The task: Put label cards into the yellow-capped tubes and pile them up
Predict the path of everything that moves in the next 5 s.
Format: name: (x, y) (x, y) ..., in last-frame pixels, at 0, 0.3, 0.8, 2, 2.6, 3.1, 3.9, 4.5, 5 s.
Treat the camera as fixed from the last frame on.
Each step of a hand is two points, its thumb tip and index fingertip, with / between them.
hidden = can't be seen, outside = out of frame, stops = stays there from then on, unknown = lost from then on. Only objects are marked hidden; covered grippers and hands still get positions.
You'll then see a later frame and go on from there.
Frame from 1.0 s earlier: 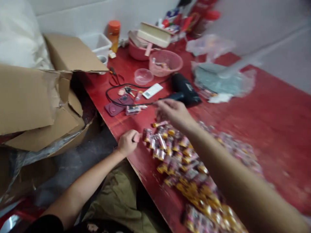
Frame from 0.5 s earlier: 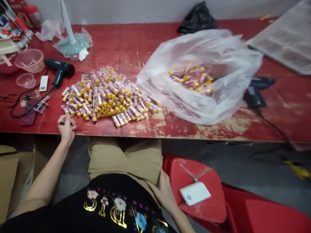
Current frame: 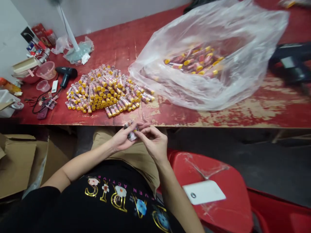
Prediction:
stack of printed labels: (131, 131) (133, 128) (128, 116) (131, 111) (130, 117) (131, 114) (132, 114) (127, 112) (126, 110)
yellow-capped clear tube: hidden hidden hidden (158, 117) (156, 122) (146, 123) (142, 113) hidden hidden
left hand: (137, 120)/(141, 125) (136, 118)/(139, 122) (134, 109)/(130, 116) (140, 103)/(136, 112) (138, 107)/(136, 116) (143, 111)/(139, 117) (143, 110)/(142, 114) (135, 106)/(133, 112) (135, 102)/(130, 107)
right hand: (136, 131)/(140, 135) (149, 125)/(147, 129) (139, 116)/(139, 123) (160, 121)/(162, 114) (157, 125)/(158, 119) (151, 131)/(151, 118) (147, 118)/(149, 112) unknown

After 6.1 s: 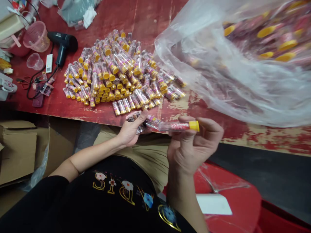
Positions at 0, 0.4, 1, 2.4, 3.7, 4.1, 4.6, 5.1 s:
stack of printed labels: (138, 120) (137, 119) (141, 123) (134, 114) (137, 119) stops
yellow-capped clear tube: (180, 126) (160, 130) (156, 123) hidden hidden hidden hidden hidden
yellow-capped clear tube: hidden hidden hidden hidden (172, 132) (164, 125) (157, 131) (160, 132)
left hand: (153, 111)/(145, 116) (156, 115)/(150, 115) (163, 124)/(155, 123) (147, 105)/(140, 107) (145, 109)/(142, 110) (139, 107)/(139, 107) (142, 109)/(140, 110) (151, 115)/(146, 113)
right hand: (186, 129)/(198, 121) (165, 141)/(176, 130) (160, 131)/(166, 123) unknown

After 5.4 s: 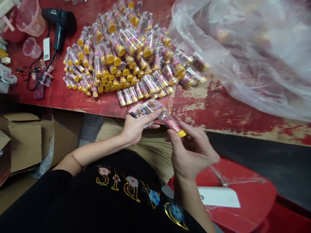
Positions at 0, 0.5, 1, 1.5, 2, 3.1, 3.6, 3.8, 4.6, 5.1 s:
stack of printed labels: (141, 112) (143, 116) (145, 118) (144, 116) (133, 95) (141, 101) (147, 106) (141, 105) (131, 106) (134, 107)
yellow-capped clear tube: (172, 124) (167, 120) (164, 117) (161, 113) (153, 89) hidden hidden hidden hidden hidden
yellow-capped clear tube: hidden hidden hidden hidden hidden hidden (189, 111) (182, 114) (171, 119) (162, 115)
left hand: (166, 110)/(156, 107) (168, 117)/(158, 115) (170, 124)/(159, 122) (168, 120)/(158, 118) (152, 88)/(144, 77) (160, 94)/(149, 97) (167, 94)/(155, 98) (160, 96)/(150, 99) (146, 93)/(139, 100) (158, 107)/(152, 103)
right hand: (168, 130)/(177, 120) (164, 129)/(174, 118) (166, 129)/(174, 120) (166, 123)/(170, 116) (161, 98)/(162, 91) outside (161, 105)/(166, 106) (158, 104)/(162, 103) (164, 123)/(171, 114) (162, 129)/(171, 113)

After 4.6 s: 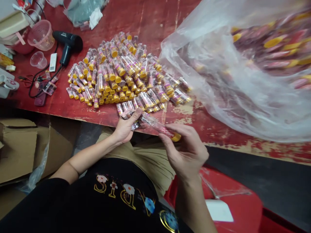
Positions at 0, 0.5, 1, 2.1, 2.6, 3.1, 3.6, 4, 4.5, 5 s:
stack of printed labels: (131, 118) (134, 119) (137, 125) (127, 115) (126, 123) (125, 126) (124, 125) (123, 121) (124, 123) (125, 124)
yellow-capped clear tube: (166, 131) (158, 128) (156, 126) (164, 145) (157, 127) (154, 129) (156, 132) (159, 135) (161, 138) (157, 137)
left hand: (145, 108)/(138, 113) (155, 121)/(149, 116) (161, 135)/(155, 130) (130, 105)/(129, 106) (135, 118)/(138, 119) (139, 124)/(140, 127) (134, 117)/(134, 120) (130, 111)/(129, 115) (134, 113)/(132, 117) (138, 118)/(134, 121)
right hand: (160, 135)/(166, 127) (158, 140)/(166, 126) (161, 138)/(167, 127) (162, 144)/(163, 139) (158, 133)/(155, 129) (153, 135)/(148, 132) (159, 138)/(157, 134) (162, 137)/(164, 133) (163, 140)/(165, 135) (164, 142)/(165, 135)

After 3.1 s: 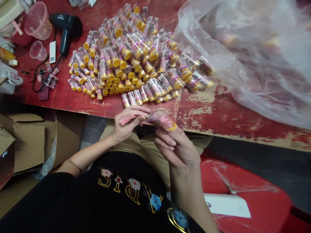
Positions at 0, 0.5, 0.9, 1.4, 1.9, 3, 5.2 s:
stack of printed labels: (130, 118) (130, 117) (128, 113) (130, 115) (131, 116) (142, 120) (165, 129)
yellow-capped clear tube: (164, 120) (166, 124) (170, 127) (173, 130) (168, 130) (159, 122) hidden
left hand: (146, 115)/(148, 119) (141, 108)/(140, 111) (136, 101)/(134, 105) (140, 103)/(138, 108) (145, 108)/(141, 112) (164, 123)/(159, 108) (185, 121)/(175, 122)
right hand: (162, 128)/(157, 124) (170, 130)/(167, 126) (174, 130)/(176, 125) (175, 133)/(177, 127) (176, 135)/(178, 128) (163, 131)/(169, 124) unknown

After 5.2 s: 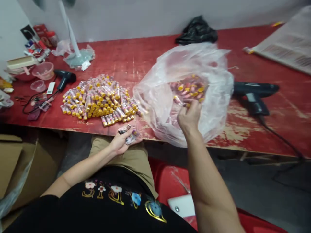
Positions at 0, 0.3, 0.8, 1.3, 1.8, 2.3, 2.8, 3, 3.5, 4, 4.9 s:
stack of printed labels: (128, 135) (124, 139) (120, 131) (127, 123) (131, 124) (132, 125) (130, 126) (130, 126) (131, 127) (132, 125) (130, 130)
yellow-capped clear tube: hidden (147, 139) (140, 131) (153, 121) (150, 126) (159, 120) (156, 126) (156, 127) (155, 126) (159, 138) (156, 129)
left hand: (136, 129)/(132, 130) (133, 133)/(128, 133) (129, 125)/(126, 126) (129, 118)/(129, 116) (138, 116)/(135, 119) (138, 117)/(136, 121) (137, 116)/(136, 121) (137, 118)/(136, 121) (140, 118)/(138, 123) (142, 119)/(140, 123) (137, 122)/(136, 126)

